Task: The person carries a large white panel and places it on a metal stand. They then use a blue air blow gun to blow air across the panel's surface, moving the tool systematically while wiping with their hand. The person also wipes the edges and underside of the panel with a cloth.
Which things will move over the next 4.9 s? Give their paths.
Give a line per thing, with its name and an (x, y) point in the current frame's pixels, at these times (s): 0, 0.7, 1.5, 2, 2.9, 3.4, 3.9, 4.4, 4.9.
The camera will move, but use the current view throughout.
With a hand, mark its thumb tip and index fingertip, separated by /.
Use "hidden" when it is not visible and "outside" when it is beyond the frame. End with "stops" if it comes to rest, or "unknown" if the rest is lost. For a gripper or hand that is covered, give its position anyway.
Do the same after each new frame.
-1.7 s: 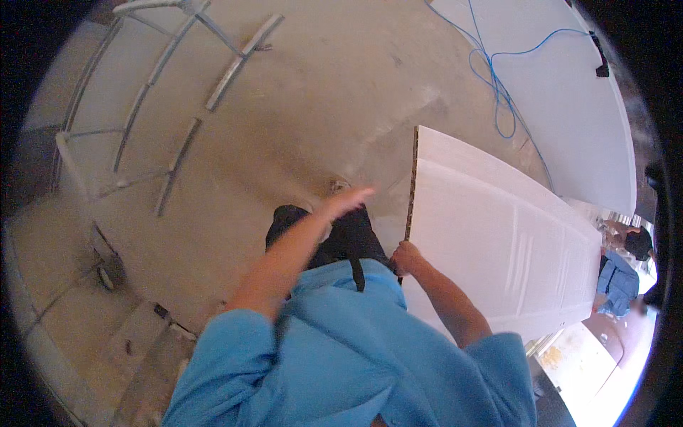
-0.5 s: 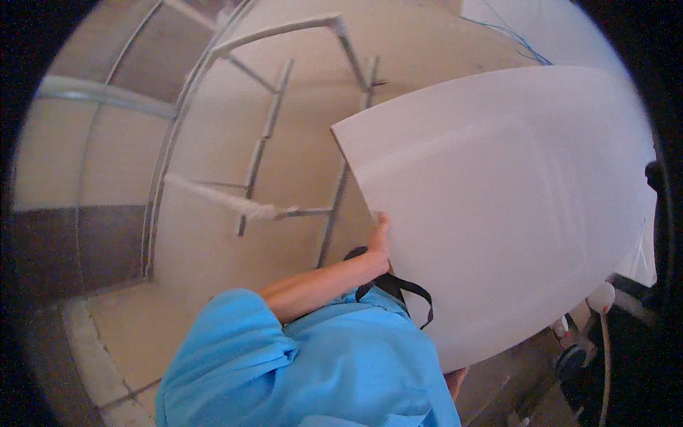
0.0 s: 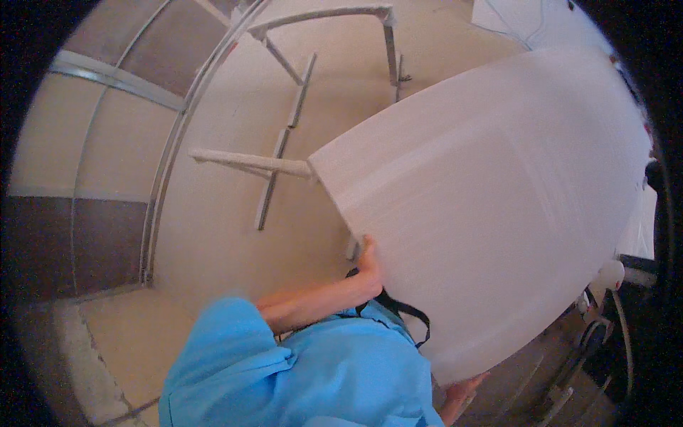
large white door panel: (539, 171) (468, 153) (337, 146) (289, 174) (289, 146) (272, 20) stops
right hand: (487, 367)/(479, 354) (452, 373)/(444, 360) (363, 357)/(363, 349) (364, 353)/(359, 350) (353, 350)/(357, 347) unknown

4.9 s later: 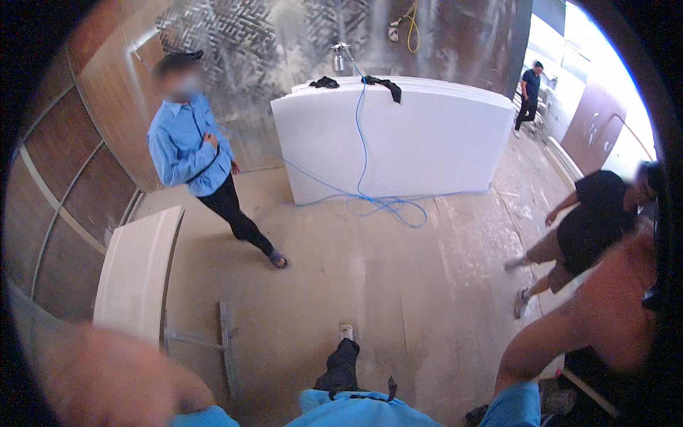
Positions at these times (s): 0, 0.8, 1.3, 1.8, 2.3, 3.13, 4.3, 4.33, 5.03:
metal paint spray gun: (340, 57) (340, 57) (340, 57) (340, 57) (340, 57) (340, 57) (335, 60) (335, 59) (328, 78)
left hand: (201, 371)/(190, 332) (369, 161)/(366, 159) (366, 138)/(363, 136) (350, 136)/(346, 135) (361, 135)/(356, 137) (366, 138)/(361, 140) (376, 153)/(372, 158) (375, 152)/(371, 157) (328, 98)/(325, 103)
right hand: (611, 277)/(609, 216) (431, 79)/(430, 78) (408, 45)/(408, 48) (402, 40)/(406, 43) (396, 38)/(401, 41) (393, 28)/(399, 32) (341, 55)/(341, 58) (342, 55)/(341, 57) (336, 71)/(330, 74)

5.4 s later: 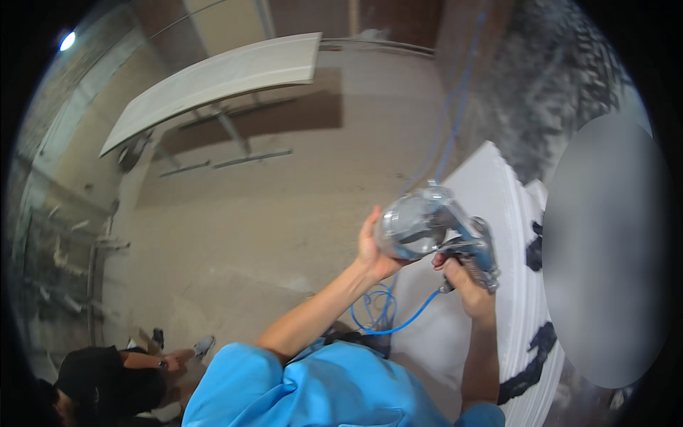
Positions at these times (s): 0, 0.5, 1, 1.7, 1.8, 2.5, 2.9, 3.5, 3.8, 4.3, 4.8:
metal paint spray gun: (435, 230) (309, 184) (413, 55) (395, 41) (387, 40) (205, 132) (148, 97) (174, 95) (171, 145) (202, 168) (279, 207)
left hand: (372, 206)/(412, 210) (260, 183)/(295, 181) (243, 189)/(258, 198) (228, 197)/(238, 206) (223, 199)/(234, 208) (191, 210)/(198, 202) (177, 181)/(182, 184) (171, 172)/(174, 171) (166, 199)/(171, 199) (164, 207)/(165, 211) (176, 198)/(176, 203)
right hand: (459, 253)/(449, 244) (306, 189)/(304, 174) (395, 55)/(402, 57) (383, 37)/(384, 46) (373, 35)/(375, 44) (192, 119)/(196, 119) (138, 90)/(140, 86) (160, 89)/(167, 86) (161, 137)/(165, 137) (188, 158)/(192, 160) (273, 202)/(276, 204)

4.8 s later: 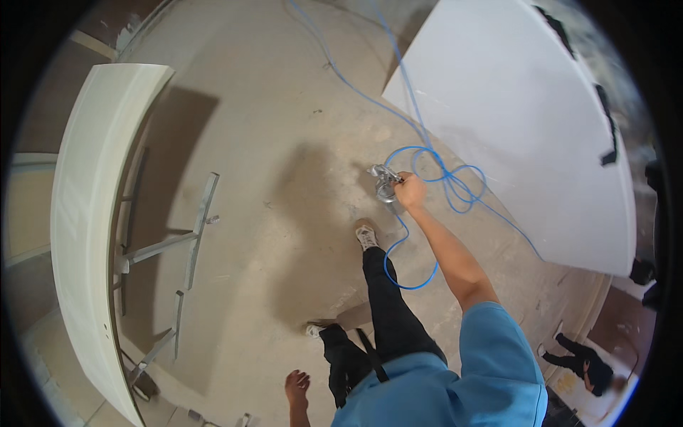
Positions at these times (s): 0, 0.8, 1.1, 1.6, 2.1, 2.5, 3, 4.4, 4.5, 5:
metal paint spray gun: (385, 183) (355, 151) (339, 136) (332, 139) stops
left hand: (293, 371)/(297, 370) (319, 364)/(324, 367) (321, 365)/(326, 367) (318, 361)/(323, 364) (307, 344)/(310, 345) (307, 340)/(307, 336) (365, 333)/(363, 332) (425, 337)/(426, 336) (431, 333)/(429, 334) (476, 298)/(465, 301)
right hand: (393, 182)/(396, 180) (358, 152)/(360, 151) (345, 143)/(347, 141) (336, 149)/(340, 144) (376, 223)/(382, 215) (459, 299)/(458, 298) (460, 338)/(456, 340) (480, 340)/(477, 340) (492, 333)/(488, 333) (493, 361)/(491, 361)

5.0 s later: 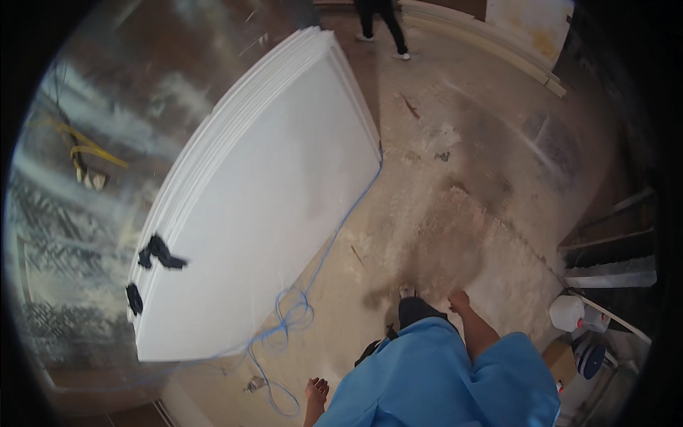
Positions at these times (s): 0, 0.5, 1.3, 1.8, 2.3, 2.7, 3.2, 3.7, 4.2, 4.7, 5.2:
blue air blow gun: hidden hidden hidden hidden hidden hidden hidden hidden (240, 46) (261, 42) (288, 39)
left hand: (308, 377)/(317, 377) (329, 169)/(334, 177) (303, 65)/(293, 61) (305, 59)/(293, 58) (369, 15)/(365, 16) (363, 8)/(361, 9) (338, 18)/(336, 23) (302, 27)/(303, 30) (335, 14)/(339, 15) (324, 10)/(327, 12) (370, 16)/(372, 18)
right hand: (446, 297)/(447, 298) (447, 217)/(447, 220) (422, 124)/(423, 128) (389, 85)/(388, 87) (425, 59)/(425, 62) (420, 47)/(420, 48) (359, 19)/(360, 21) (305, 25)/(306, 27) (269, 41)/(272, 46) (246, 14)/(245, 16) (255, 9)/(253, 12)

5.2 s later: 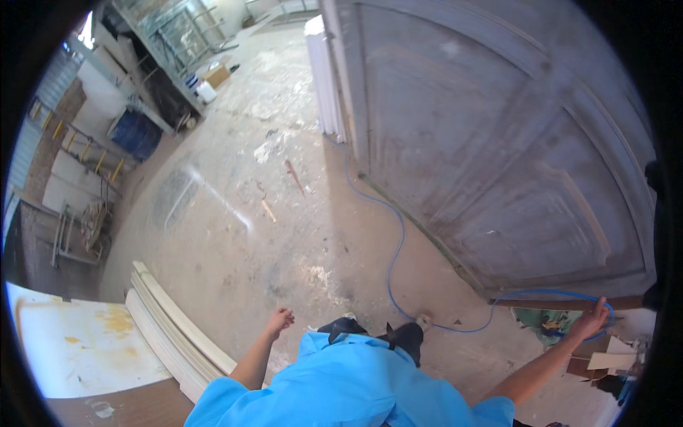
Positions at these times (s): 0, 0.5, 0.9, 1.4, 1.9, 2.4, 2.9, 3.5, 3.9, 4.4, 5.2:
blue air blow gun: (471, 234) (377, 208) (266, 121) (193, 106) (159, 15) (211, 17) (292, 5) (308, 2) outside outside outside
left hand: (292, 310)/(293, 313) (267, 262)/(272, 267) (246, 142)/(268, 144) (196, 101)/(200, 100) (176, 14)/(175, 12) (219, 9)/(218, 9) outside outside outside outside outside
right hand: (598, 298)/(599, 293) (415, 201)/(411, 206) (269, 120)/(267, 127) (257, 99)/(259, 103) (270, 75)/(272, 77) (262, 30)/(263, 34) outside outside outside outside outside

